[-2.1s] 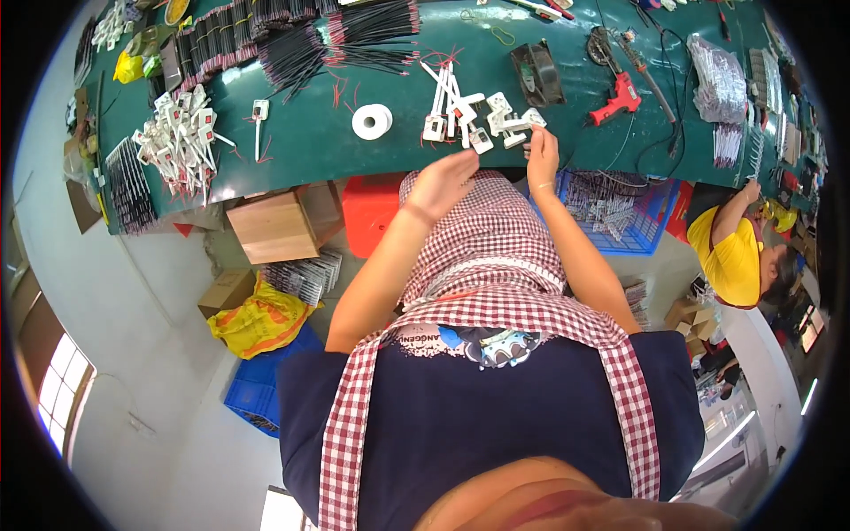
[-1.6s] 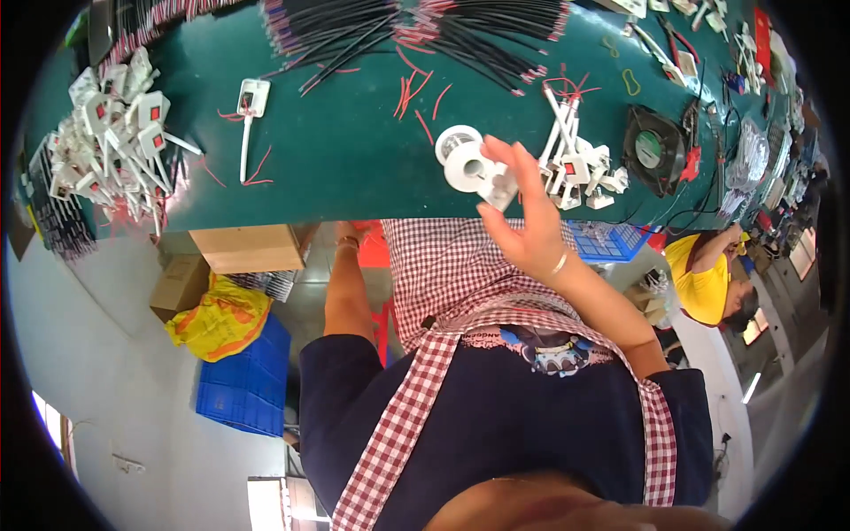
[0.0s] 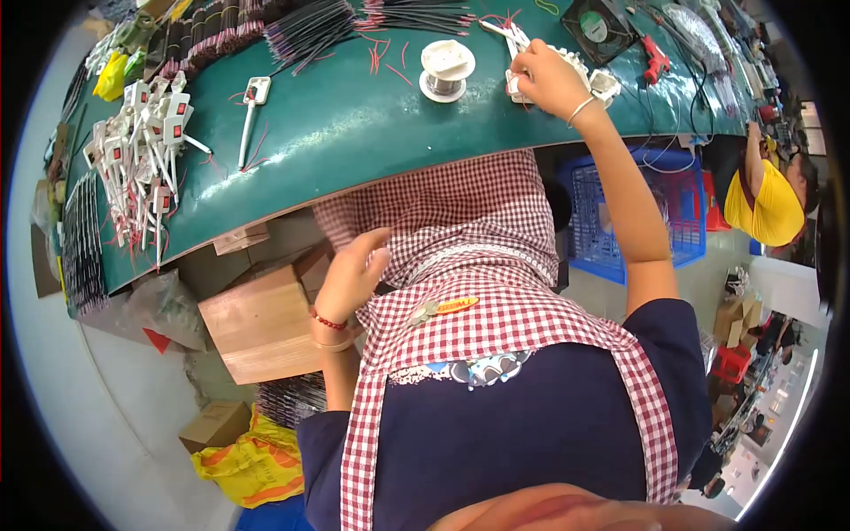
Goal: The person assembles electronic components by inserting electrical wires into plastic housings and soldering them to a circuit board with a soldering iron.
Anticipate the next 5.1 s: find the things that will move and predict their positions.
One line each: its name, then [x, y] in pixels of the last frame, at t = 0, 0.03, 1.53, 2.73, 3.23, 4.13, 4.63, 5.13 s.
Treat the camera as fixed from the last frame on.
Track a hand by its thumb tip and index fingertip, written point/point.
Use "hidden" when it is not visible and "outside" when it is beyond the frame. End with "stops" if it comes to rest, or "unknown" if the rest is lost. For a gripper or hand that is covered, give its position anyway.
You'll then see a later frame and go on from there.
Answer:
white switch housing with tube: [518, 80] [516, 80] [528, 1] [377, 125] [364, 108] [359, 141] [337, 145] [366, 125]
thin red wire: hidden hidden hidden [292, 76] [287, 91] [301, 117] [310, 109] [298, 114]
left hand: [379, 255]/[380, 238] [395, 254]/[400, 232] [507, 118]/[479, 59] [430, 199]/[382, 153] [396, 186]/[358, 146] [401, 193]/[364, 162] [383, 188]/[382, 173] [366, 174]/[368, 170]
right hand: [519, 79]/[515, 71] [518, 80]/[515, 72] [576, 91]/[567, 77] [404, 182]/[398, 166] [377, 168]/[373, 155] [395, 183]/[395, 176] [394, 179]/[394, 170] [383, 178]/[384, 168]

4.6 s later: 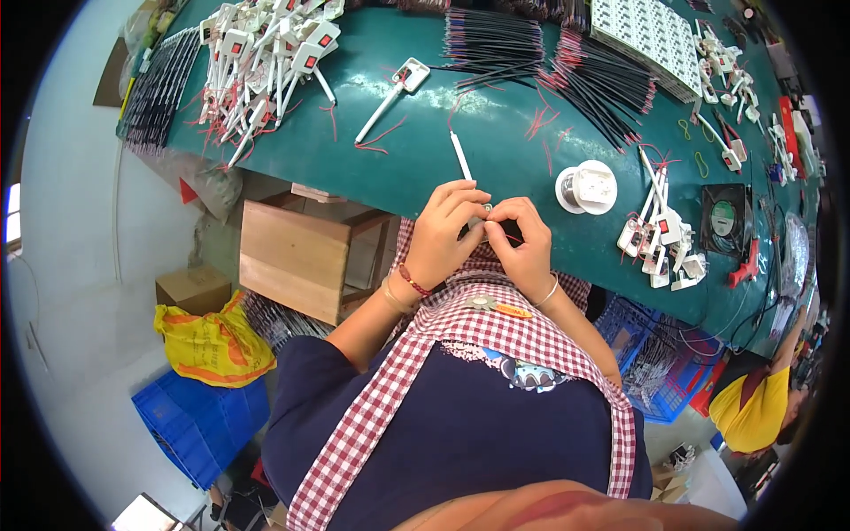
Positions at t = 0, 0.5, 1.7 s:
left hand: [478, 223]/[485, 213] [471, 203]/[475, 200] [372, 106]/[363, 104]
right hand: [491, 224]/[496, 218] [484, 219]/[490, 212] [395, 444]/[408, 397]

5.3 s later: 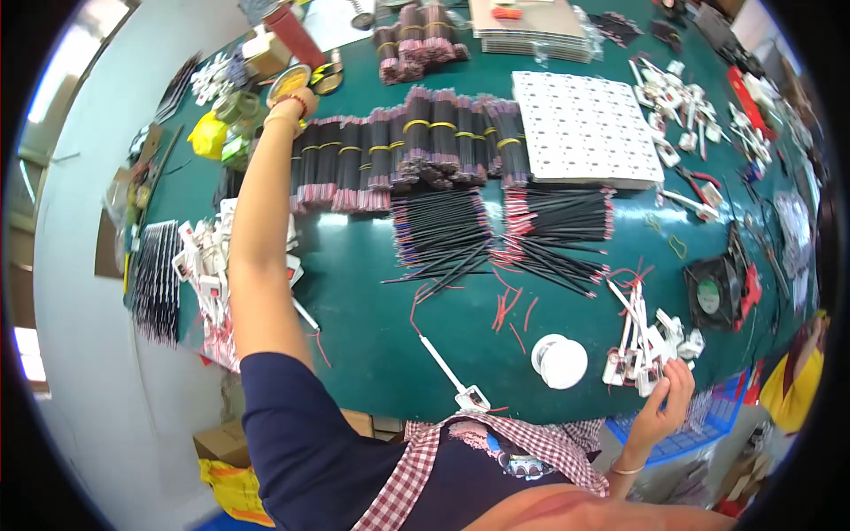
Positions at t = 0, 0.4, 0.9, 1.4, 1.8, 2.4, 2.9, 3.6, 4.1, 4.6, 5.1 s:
white switch housing with tube: [460, 388] [460, 388] [444, 390] [602, 427] [616, 420] [618, 423] [604, 435] [648, 408] [627, 394] [624, 405] [609, 399]
thin red wire: [414, 305] [414, 305] [416, 335] [419, 372] [473, 339] [507, 305] [480, 323] [557, 268] [532, 225] [500, 247] [488, 245]
left hand: [312, 131]/[326, 124] [415, 309]/[417, 304] [428, 387]/[441, 383] [546, 429]/[582, 422] [589, 425]/[620, 415] [571, 414]/[580, 406] [517, 380]/[527, 385] [556, 293]/[563, 246] [611, 351]/[613, 345] [623, 370]/[620, 372] [638, 383]/[617, 379]
right hand: [668, 382]/[669, 368] [666, 395]/[670, 383] [687, 421]/[692, 417] [606, 471]/[642, 427] [618, 435]/[641, 405] [606, 435]/[629, 414] [601, 453]/[614, 434] [637, 432]/[661, 404] [615, 414]/[645, 390] [610, 433]/[633, 393] [594, 421]/[622, 389]

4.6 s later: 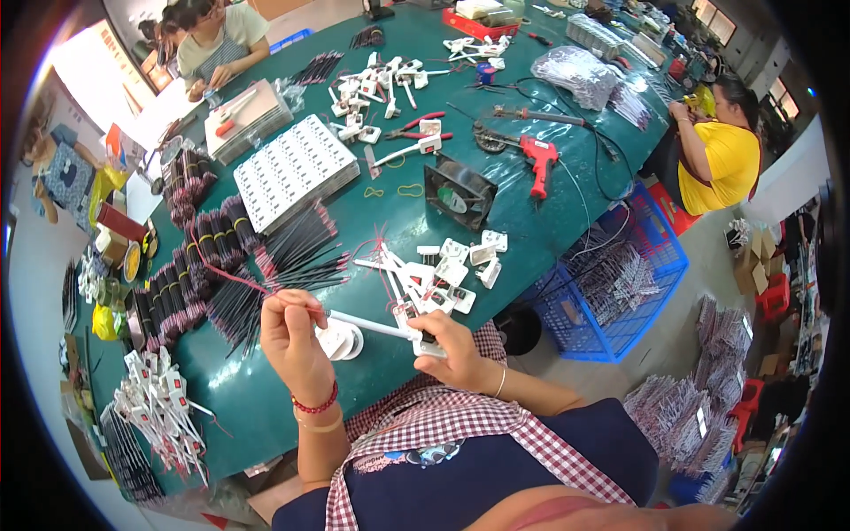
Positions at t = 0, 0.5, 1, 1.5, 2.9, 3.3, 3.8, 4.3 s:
white switch housing with tube: [409, 336] [397, 339] [402, 344] [404, 348] [312, 395] [311, 399] [318, 368] [332, 368]
thin red wire: [246, 283] [244, 286] [244, 297] [249, 278] [393, 367] [398, 367] hidden hidden
left hand: [296, 302]/[304, 306] [294, 301]/[302, 311] [320, 309]/[320, 310] [317, 321]/[325, 321] [385, 375]/[379, 365] [388, 374]/[383, 369] [400, 358]/[397, 353] [406, 355]/[401, 353]
right hand: [411, 365]/[411, 321] [399, 365]/[402, 325] [403, 373]/[406, 331] [401, 378]/[407, 334] [405, 367]/[404, 362] [408, 365]/[407, 360] [423, 350]/[425, 349] [429, 347]/[432, 345]

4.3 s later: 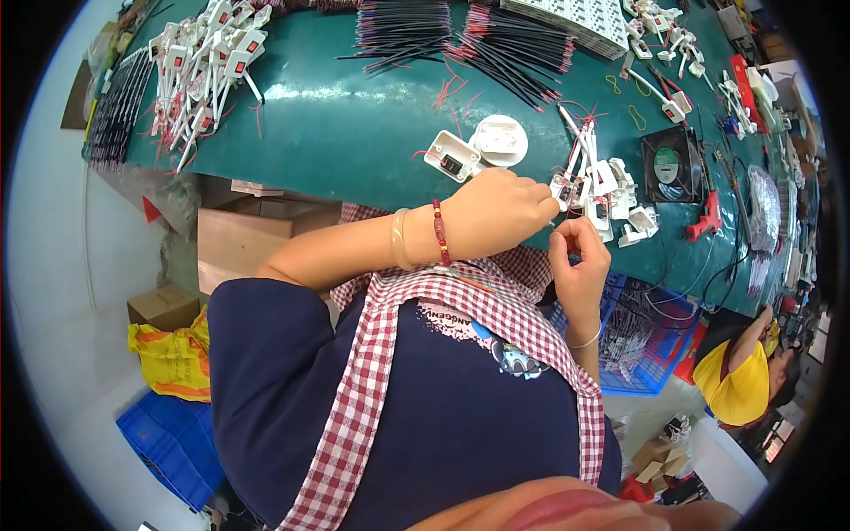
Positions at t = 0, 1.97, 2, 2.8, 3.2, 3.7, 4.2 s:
white switch housing with tube: [458, 161] [469, 172] [470, 172] [458, 181] [461, 180] [466, 181] [467, 178]
left hand: [537, 221]/[536, 215] [536, 253]/[542, 245] [537, 253]/[543, 245] [527, 249]/[535, 239] [535, 245]/[540, 231] [532, 246]/[535, 235] [534, 250]/[537, 242]
right hand: [555, 234]/[560, 236] [550, 256]/[549, 262] [550, 255]/[548, 262] [543, 255]/[545, 256] [550, 257]/[554, 250] [551, 260]/[560, 264] [547, 260]/[548, 263]

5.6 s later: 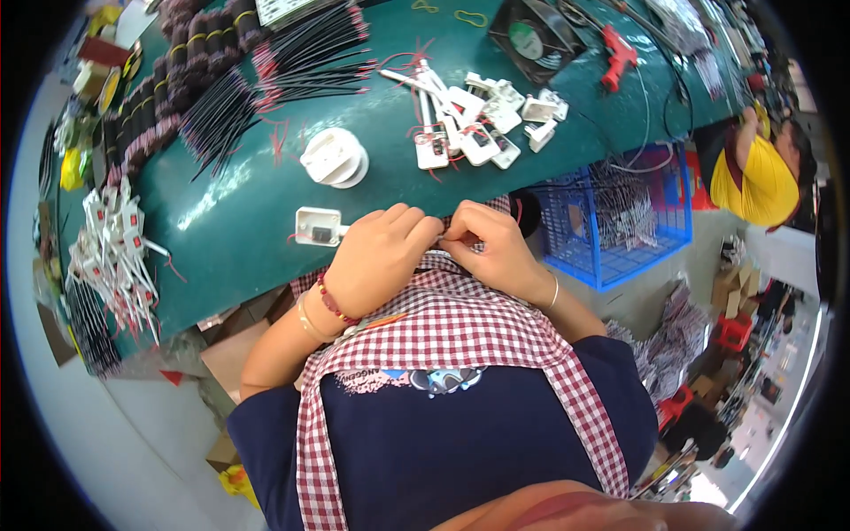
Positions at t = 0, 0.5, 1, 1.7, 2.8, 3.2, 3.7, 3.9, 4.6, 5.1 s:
white switch housing with tube: [324, 228] [325, 237] [318, 258] [316, 267] [300, 230] [301, 229] [303, 217] [321, 198] [313, 199] [241, 227]
thin red wire: [440, 239] [440, 242] hidden hidden hidden [417, 217] hidden hidden hidden [435, 178]
left hand: [425, 244]/[430, 234] [426, 249]/[431, 242] [420, 256]/[424, 249] [418, 261]/[423, 253] [403, 238]/[408, 225] [406, 227]/[397, 220] [411, 218]/[402, 208] [424, 206]/[408, 199] [410, 210]/[401, 206] [322, 227]/[320, 223]
right hand: [448, 243]/[456, 238] [444, 249]/[442, 247] [443, 253]/[448, 246] [432, 256]/[435, 252] [423, 231]/[431, 228] [427, 218]/[434, 218] [435, 214]/[435, 202] [449, 194]/[454, 195] [439, 194]/[444, 201] [460, 191]/[465, 191]

